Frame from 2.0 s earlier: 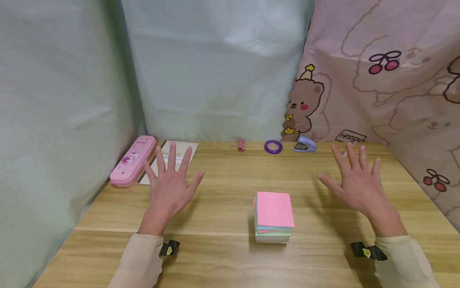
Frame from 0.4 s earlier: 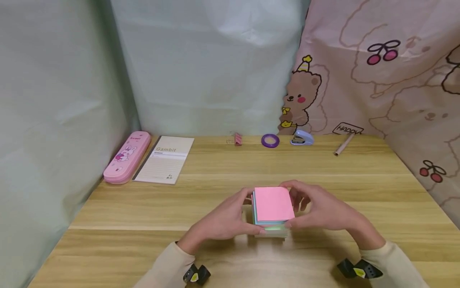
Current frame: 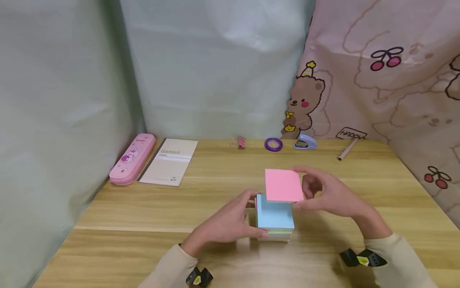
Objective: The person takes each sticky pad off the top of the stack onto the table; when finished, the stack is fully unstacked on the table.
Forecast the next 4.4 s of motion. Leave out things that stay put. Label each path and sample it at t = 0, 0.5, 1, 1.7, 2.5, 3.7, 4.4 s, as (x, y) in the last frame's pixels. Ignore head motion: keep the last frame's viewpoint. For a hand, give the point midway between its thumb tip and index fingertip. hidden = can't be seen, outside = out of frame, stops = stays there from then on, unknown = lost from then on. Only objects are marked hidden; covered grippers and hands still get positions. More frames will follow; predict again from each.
pink sticky pad: (283, 186) (261, 161) (240, 162) (234, 165) stops
right hand: (284, 188) (260, 161) (238, 161) (231, 166) (234, 157) (275, 215) (276, 215)

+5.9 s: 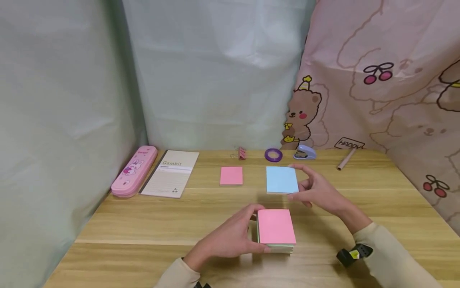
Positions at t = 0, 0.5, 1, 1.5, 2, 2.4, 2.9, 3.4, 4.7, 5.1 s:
blue sticky pad: (282, 180) (271, 173) (267, 174) (264, 175) stops
right hand: (281, 182) (270, 174) (266, 173) (263, 174) (258, 176) (258, 176) (260, 174) (274, 178) (275, 229) (276, 229)

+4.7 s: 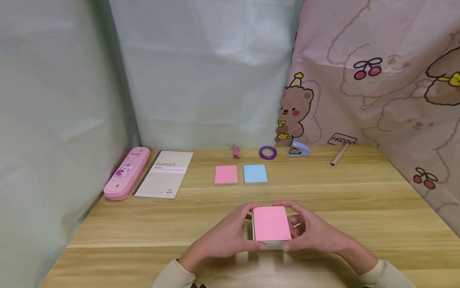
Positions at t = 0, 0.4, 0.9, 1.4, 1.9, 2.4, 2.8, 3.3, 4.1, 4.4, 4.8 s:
pink sticky pad: (272, 223) (272, 224) (272, 223) (275, 222) (278, 219) (280, 216) (284, 204) (288, 179) (281, 173) stops
right hand: (270, 226) (271, 226) (271, 226) (275, 224) (279, 220) (280, 216) (285, 204) (288, 178) (279, 173) (281, 169) (284, 171)

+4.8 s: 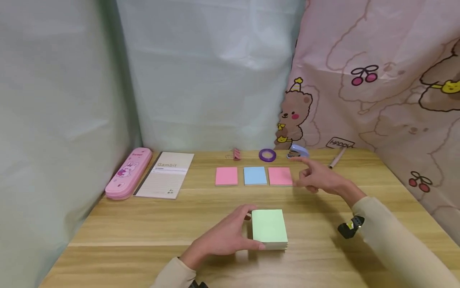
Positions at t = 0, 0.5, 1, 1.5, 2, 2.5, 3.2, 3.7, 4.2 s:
green sticky pad: (270, 226) (270, 226) (270, 226) (271, 225) (271, 225) (273, 224) (284, 211) (294, 198) (303, 193)
right hand: (284, 173) (283, 197) (272, 222) (268, 227) (268, 227) (271, 226) (282, 210) (293, 199) (301, 192)

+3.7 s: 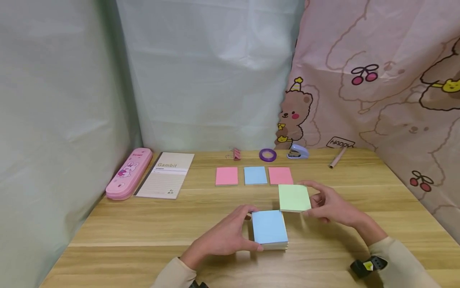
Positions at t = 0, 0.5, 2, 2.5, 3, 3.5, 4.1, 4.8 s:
green sticky pad: (294, 198) (303, 192) (308, 177) stops
right hand: (293, 199) (302, 192) (308, 178) (307, 174) (304, 169) (284, 205) (271, 227) (269, 228)

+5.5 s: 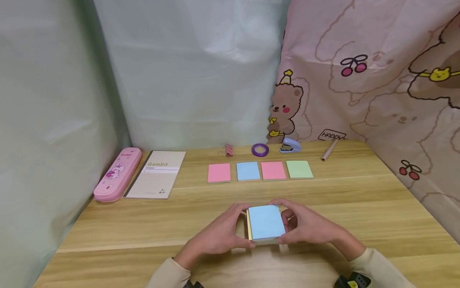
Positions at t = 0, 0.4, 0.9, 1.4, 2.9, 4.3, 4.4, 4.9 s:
blue sticky pad: (266, 222) (269, 218) (273, 213) (287, 199) (309, 193) stops
right hand: (265, 223) (268, 219) (272, 214) (285, 200) (309, 193) (308, 184) (305, 184) (288, 194)

